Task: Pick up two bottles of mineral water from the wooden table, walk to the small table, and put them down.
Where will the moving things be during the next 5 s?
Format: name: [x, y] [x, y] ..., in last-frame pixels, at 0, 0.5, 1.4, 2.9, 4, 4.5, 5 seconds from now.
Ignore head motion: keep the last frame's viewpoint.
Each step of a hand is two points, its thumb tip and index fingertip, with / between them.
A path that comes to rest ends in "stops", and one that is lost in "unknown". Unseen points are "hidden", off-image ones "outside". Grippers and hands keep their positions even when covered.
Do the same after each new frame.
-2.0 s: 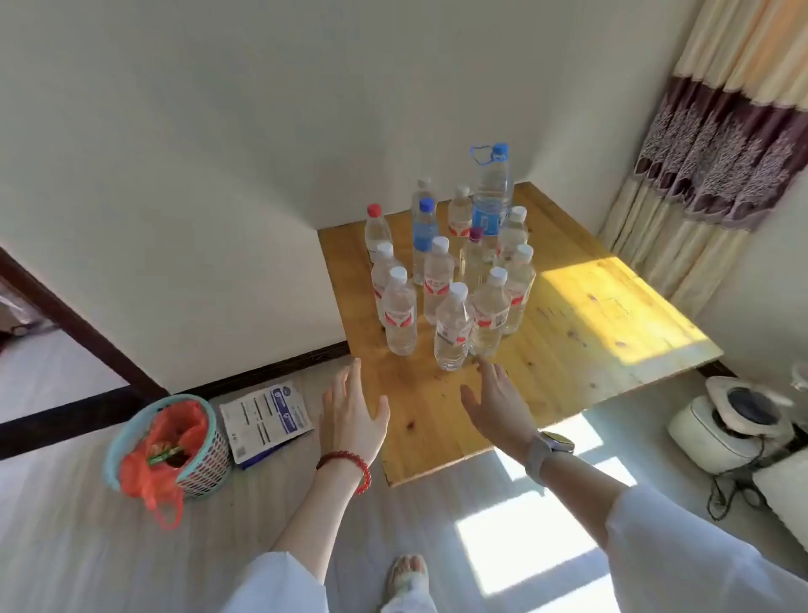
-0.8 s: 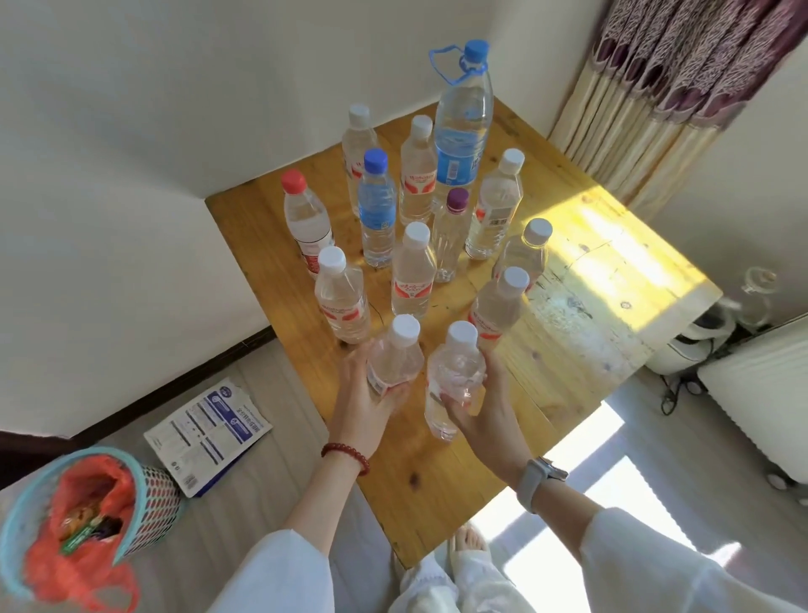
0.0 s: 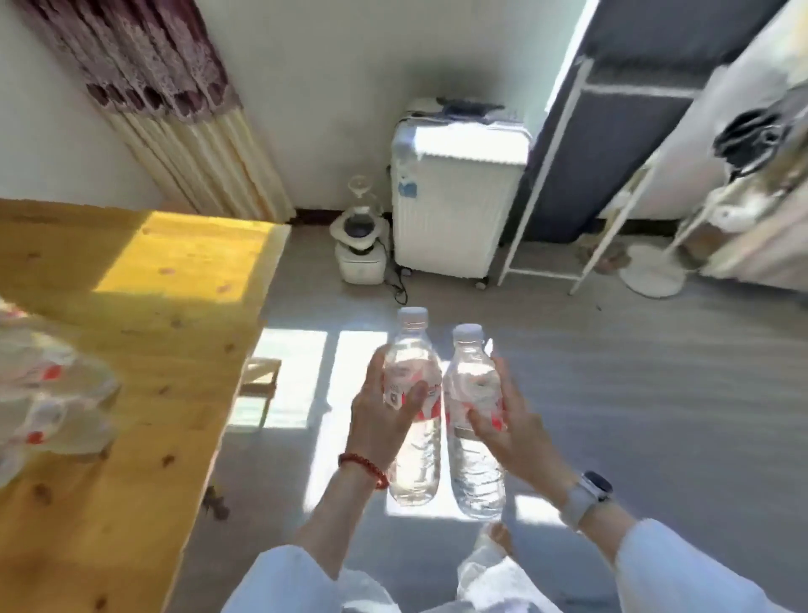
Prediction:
white-capped water bottle with red and white label: [413, 407] outside outside outside outside outside outside
white-capped water bottle with red and white label: [475, 421] outside outside outside outside outside outside
left hand: [431, 374]/[391, 339] outside outside outside outside outside outside
right hand: [462, 404]/[481, 356] outside outside outside outside outside outside

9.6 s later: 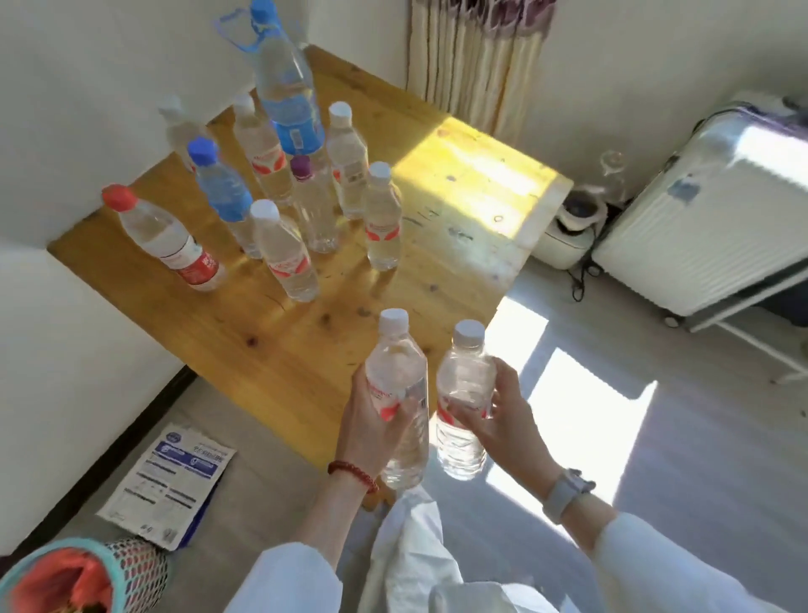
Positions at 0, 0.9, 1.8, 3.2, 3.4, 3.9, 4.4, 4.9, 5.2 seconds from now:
white-capped water bottle with red and white label: [398, 398] outside hidden hidden hidden hidden hidden hidden hidden
white-capped water bottle with red and white label: [465, 399] outside hidden hidden hidden hidden hidden hidden hidden
left hand: [424, 398]/[391, 359] outside unknown
right hand: [449, 411]/[479, 363] outside unknown

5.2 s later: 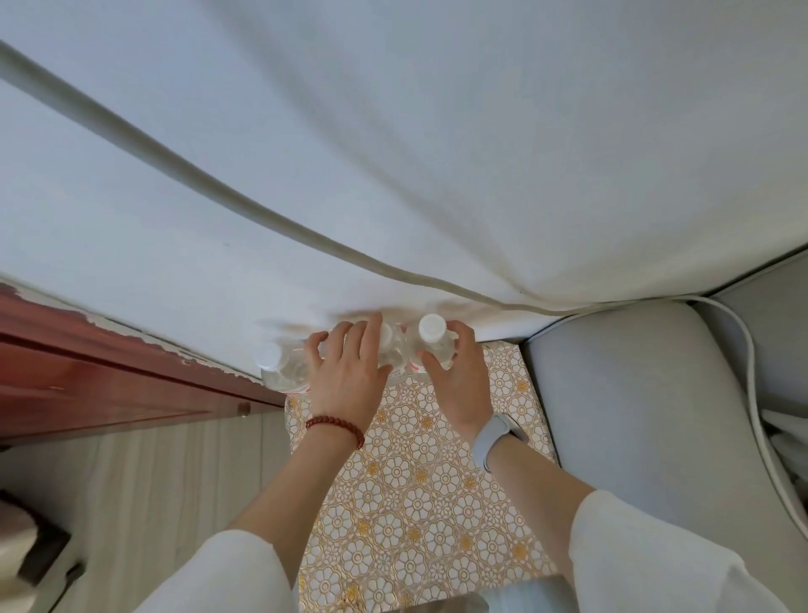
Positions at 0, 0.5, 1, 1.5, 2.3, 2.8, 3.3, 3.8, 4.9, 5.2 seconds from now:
left hand: [385, 371]/[371, 320] [277, 511]/[238, 466] unknown
right hand: [416, 349]/[444, 320] [344, 468]/[348, 441] unknown

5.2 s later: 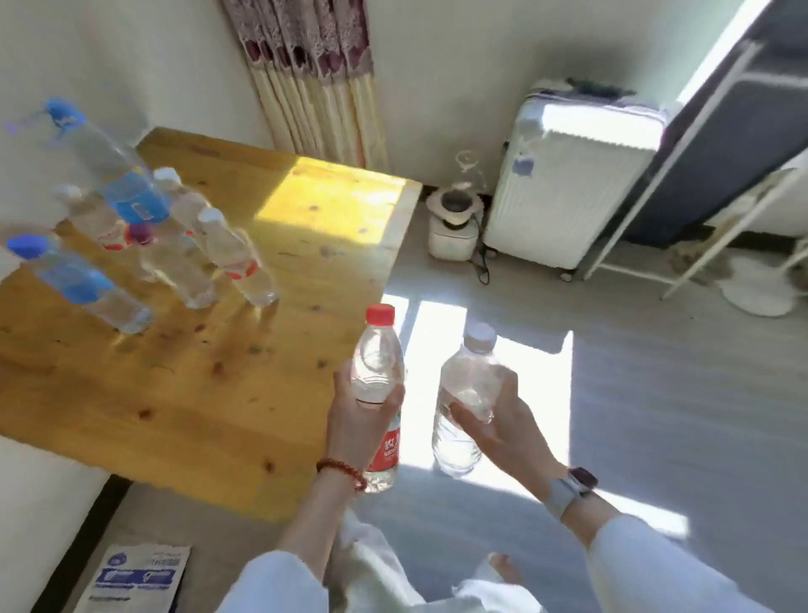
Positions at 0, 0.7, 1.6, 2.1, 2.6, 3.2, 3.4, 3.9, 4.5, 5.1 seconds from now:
red-capped water bottle: [377, 397] outside outside outside outside outside outside outside outside outside
white-capped water bottle with red and white label: [465, 399] outside outside outside hidden outside outside outside outside outside
left hand: [412, 386]/[370, 359] outside outside outside unknown
right hand: [449, 403]/[484, 364] outside outside unknown

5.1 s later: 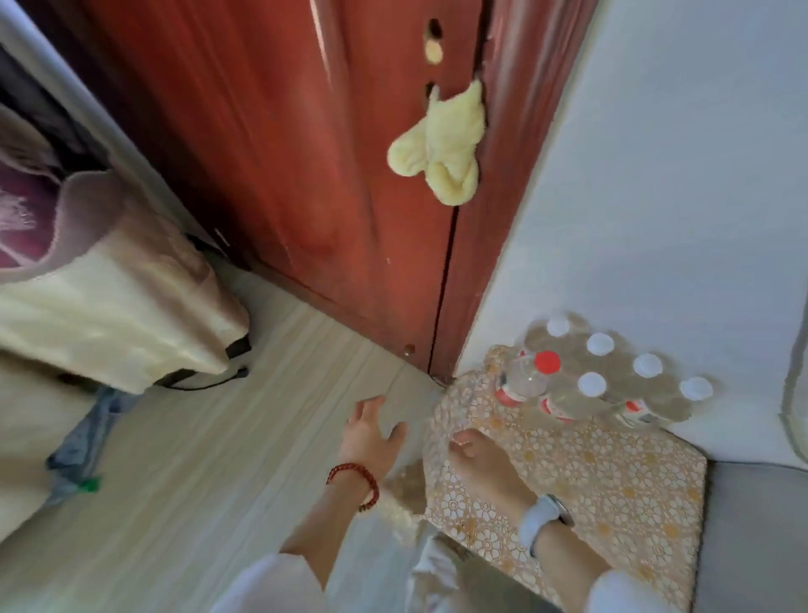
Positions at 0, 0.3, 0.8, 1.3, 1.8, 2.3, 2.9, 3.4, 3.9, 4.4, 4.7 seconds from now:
left hand: [396, 419]/[377, 394] [39, 588]/[25, 556] unknown
right hand: [442, 439]/[444, 436] [138, 535]/[158, 517] unknown

